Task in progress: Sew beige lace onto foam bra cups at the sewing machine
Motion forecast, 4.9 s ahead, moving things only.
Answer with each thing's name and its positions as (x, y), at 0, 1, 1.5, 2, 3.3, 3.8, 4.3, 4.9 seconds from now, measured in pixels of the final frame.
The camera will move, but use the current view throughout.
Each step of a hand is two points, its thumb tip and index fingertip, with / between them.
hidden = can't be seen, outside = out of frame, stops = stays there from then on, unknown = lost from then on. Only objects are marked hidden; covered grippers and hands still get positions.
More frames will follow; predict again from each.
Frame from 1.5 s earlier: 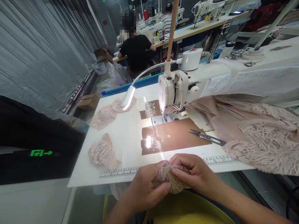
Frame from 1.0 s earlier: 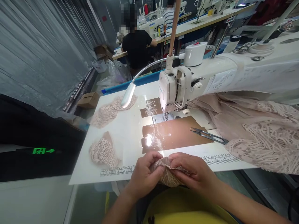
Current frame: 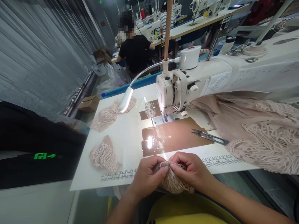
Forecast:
beige lace foam bra cup: (172, 177) hidden hidden (185, 166) (173, 164) (177, 161) (166, 144) (158, 132)

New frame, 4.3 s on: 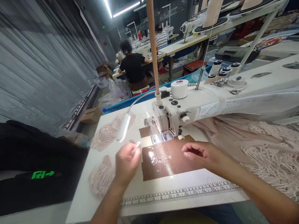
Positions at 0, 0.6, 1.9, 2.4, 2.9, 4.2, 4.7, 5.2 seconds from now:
beige lace foam bra cup: (164, 174) (156, 157) (153, 147) (147, 149) (106, 175) stops
beige lace foam bra cup: (101, 177) (101, 177) (101, 177) (101, 177) (103, 188) (157, 202) (166, 175) (170, 215)
left hand: (139, 147)/(139, 152) (172, 157)/(170, 166) (162, 143)/(166, 138) (156, 147)/(154, 137) (95, 178)/(96, 176) (137, 179)/(139, 184) unknown
right hand: (185, 153)/(185, 155) (175, 153)/(172, 154) (178, 147)/(168, 143) (176, 147)/(167, 144) unknown

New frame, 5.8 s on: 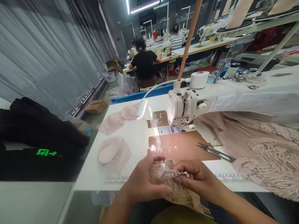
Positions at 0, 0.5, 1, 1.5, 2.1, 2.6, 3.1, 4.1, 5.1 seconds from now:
beige lace foam bra cup: (177, 185) (180, 185) (180, 183) (186, 184) (169, 155) (162, 142) (162, 137) (158, 135) (165, 157)
left hand: (169, 191)/(165, 161) (175, 179)/(172, 173) (172, 166)/(172, 171) (178, 165)/(172, 171) (147, 131)/(146, 137) (180, 147)/(176, 149) (174, 136)/(177, 134) (167, 134)/(170, 128) unknown
right hand: (173, 177)/(175, 181) (174, 164)/(177, 172) (173, 160)/(172, 160) (177, 158)/(183, 166) (193, 140)/(191, 144) (184, 144)/(178, 145) (184, 139)/(174, 136) (186, 141)/(175, 138) (179, 146)/(173, 148)

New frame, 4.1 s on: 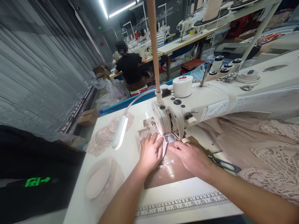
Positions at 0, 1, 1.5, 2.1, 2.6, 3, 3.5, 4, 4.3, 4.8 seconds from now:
beige lace foam bra cup: (152, 148) (163, 177) (163, 177) (174, 179) (168, 173) (162, 167) (159, 163) (157, 163) stops
right hand: (183, 152)/(170, 149) (176, 161)/(169, 163) (178, 160)/(169, 163) (181, 154)/(173, 153) (179, 150)/(170, 148) (177, 151)/(170, 149) (175, 154)/(180, 161) (178, 150)/(180, 157) (178, 158)/(173, 160) (194, 176)/(177, 171)

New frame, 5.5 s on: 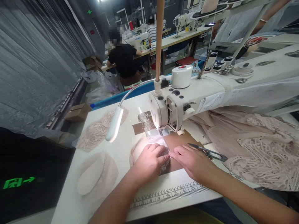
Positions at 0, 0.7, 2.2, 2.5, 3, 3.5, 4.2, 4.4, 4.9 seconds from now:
beige lace foam bra cup: (149, 154) (150, 154) (143, 135) (142, 136) (153, 155) (152, 154) (152, 146) (151, 145) (148, 141)
left hand: (164, 160)/(171, 156) (161, 158)/(169, 149) (154, 138)/(164, 134) (154, 138)/(162, 134) (155, 144)/(155, 147) (162, 150)/(165, 142) (160, 146)/(164, 138) (159, 146)/(165, 139) (159, 143)/(163, 136)
right hand: (182, 157)/(171, 157) (184, 158)/(175, 159) (175, 143)/(162, 139) (174, 142)/(162, 139) (174, 139)/(165, 139) (172, 143)/(166, 145) (173, 143)/(164, 141) stops

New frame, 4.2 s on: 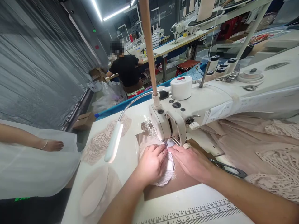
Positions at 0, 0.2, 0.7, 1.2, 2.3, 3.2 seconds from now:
beige lace foam bra cup: (156, 159) (156, 157) (152, 154) (151, 152) (151, 156) (151, 155)
left hand: (166, 160)/(170, 150) (164, 159)/(170, 150) (164, 155)/(168, 147) (168, 164)/(170, 152) (166, 162)/(170, 154) (170, 171)/(173, 166)
right hand: (180, 155)/(170, 152) (179, 155)/(170, 152) (178, 155)/(169, 153) (177, 151)/(169, 150) (180, 160)/(170, 159) (178, 158)/(170, 158)

